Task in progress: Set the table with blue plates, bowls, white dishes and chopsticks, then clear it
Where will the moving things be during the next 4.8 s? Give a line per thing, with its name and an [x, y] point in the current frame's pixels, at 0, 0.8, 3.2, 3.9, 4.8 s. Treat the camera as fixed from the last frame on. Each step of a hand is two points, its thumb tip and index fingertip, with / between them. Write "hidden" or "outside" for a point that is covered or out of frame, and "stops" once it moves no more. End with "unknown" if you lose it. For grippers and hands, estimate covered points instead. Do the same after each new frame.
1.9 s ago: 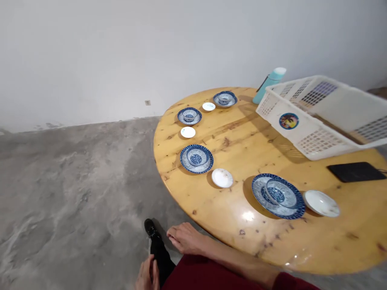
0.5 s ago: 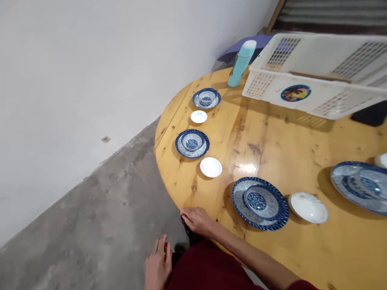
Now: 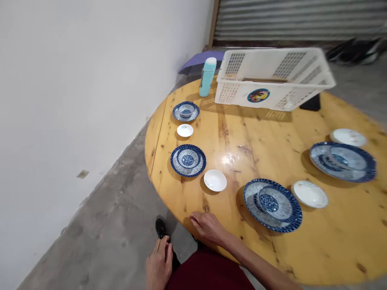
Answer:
blue patterned bowl: [186, 111] [186, 111] [194, 162] [193, 159] [169, 180]
blue patterned bowl: [188, 159] [188, 159] [188, 159] [190, 154] [165, 177]
left hand: [168, 244]/[170, 237] [139, 179]/[144, 179] [189, 143]/[191, 140] [189, 143]/[191, 143] [163, 164]/[162, 168]
right hand: [193, 219]/[192, 222] [169, 192]/[168, 192] [197, 158]/[200, 161] [198, 155]/[198, 158] [167, 183]/[162, 184]

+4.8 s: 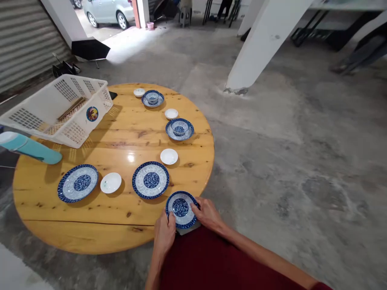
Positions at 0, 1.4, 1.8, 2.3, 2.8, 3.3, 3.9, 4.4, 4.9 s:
blue patterned bowl: [181, 209] [235, 126] [206, 115] [186, 115] [184, 118] [182, 119] [188, 116] [203, 96] [208, 71]
blue patterned bowl: [181, 211] [226, 140] [202, 127] hidden hidden hidden hidden hidden hidden
left hand: [171, 212]/[174, 215] [221, 137]/[219, 142] [196, 129]/[191, 132] [182, 127]/[180, 131] [183, 129]/[177, 134] [180, 130]/[173, 134] [184, 124]/[180, 129] [199, 108]/[195, 111] [204, 83]/[202, 87]
right hand: [192, 204]/[193, 211] [233, 131]/[232, 137] [207, 117]/[212, 121] [187, 115]/[186, 119] [184, 119]/[178, 120] [183, 119]/[177, 122] [189, 120]/[186, 122] [203, 103]/[202, 108] [207, 81]/[207, 86]

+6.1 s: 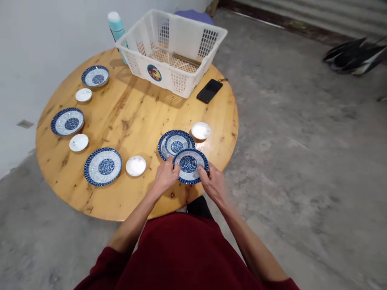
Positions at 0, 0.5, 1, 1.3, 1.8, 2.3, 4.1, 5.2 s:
blue patterned bowl: [190, 165] [177, 147] [173, 148] [172, 149] [171, 148] [184, 152] [258, 67] [150, 60]
blue patterned bowl: [177, 145] [177, 145] [177, 145] [177, 145] [175, 151] [188, 155] [254, 66] [158, 59]
right hand: [200, 167]/[197, 169] [188, 138]/[188, 138] [183, 137]/[179, 132] [182, 139]/[177, 134] [177, 140]/[175, 140] [197, 150]/[187, 143] [270, 54]/[260, 61] [160, 52]/[155, 50]

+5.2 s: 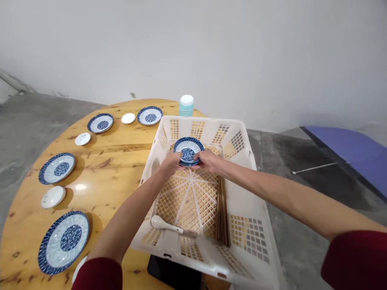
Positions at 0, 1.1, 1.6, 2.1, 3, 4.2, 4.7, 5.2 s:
blue patterned bowl: [188, 151] [181, 141] [185, 142] stops
blue patterned bowl: [188, 161] hidden [182, 153] [182, 153] hidden hidden hidden hidden
right hand: [192, 160]/[192, 154] [180, 144]/[183, 146] [225, 162]/[222, 157] outside outside outside/[4, 200] [18, 142]/[22, 141] [43, 128]/[48, 128]

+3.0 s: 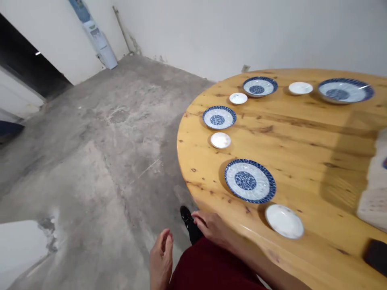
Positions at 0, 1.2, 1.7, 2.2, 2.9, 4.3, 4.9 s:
blue patterned plate: [343, 91] [343, 91] [343, 91] [343, 91] [343, 91] [378, 73] [269, 76]
left hand: [169, 235]/[170, 231] [161, 98]/[164, 104] unknown
right hand: [196, 219]/[190, 219] [169, 116]/[168, 117] [179, 71]/[179, 72] [193, 65]/[193, 67] [226, 57]/[226, 58] [239, 61]/[236, 69] [264, 54]/[260, 65]

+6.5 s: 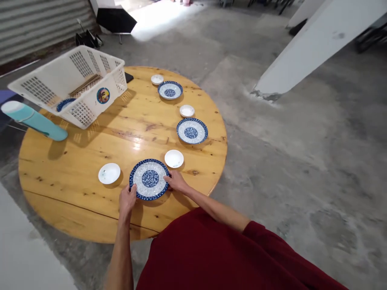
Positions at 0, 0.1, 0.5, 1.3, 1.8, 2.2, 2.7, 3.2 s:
blue patterned plate: [150, 179] [150, 182] [166, 206] [282, 179] [271, 148] [225, 121] [204, 120] [198, 117]
blue patterned plate: [150, 181] [150, 184] [168, 206] [236, 191] [237, 163] [213, 136] [198, 133] [192, 137]
left hand: [135, 184]/[137, 190] [136, 188]/[137, 194] [150, 208]/[152, 213] [231, 189]/[226, 195] [232, 163]/[232, 171] [205, 139]/[208, 145] [190, 138]/[189, 142] [186, 140]/[183, 145]
right hand: [165, 178]/[165, 181] [167, 182]/[168, 185] [185, 205]/[185, 209] [263, 186]/[265, 191] [259, 157]/[261, 161] [228, 125]/[231, 129] [209, 121]/[212, 123] [200, 123]/[194, 121]

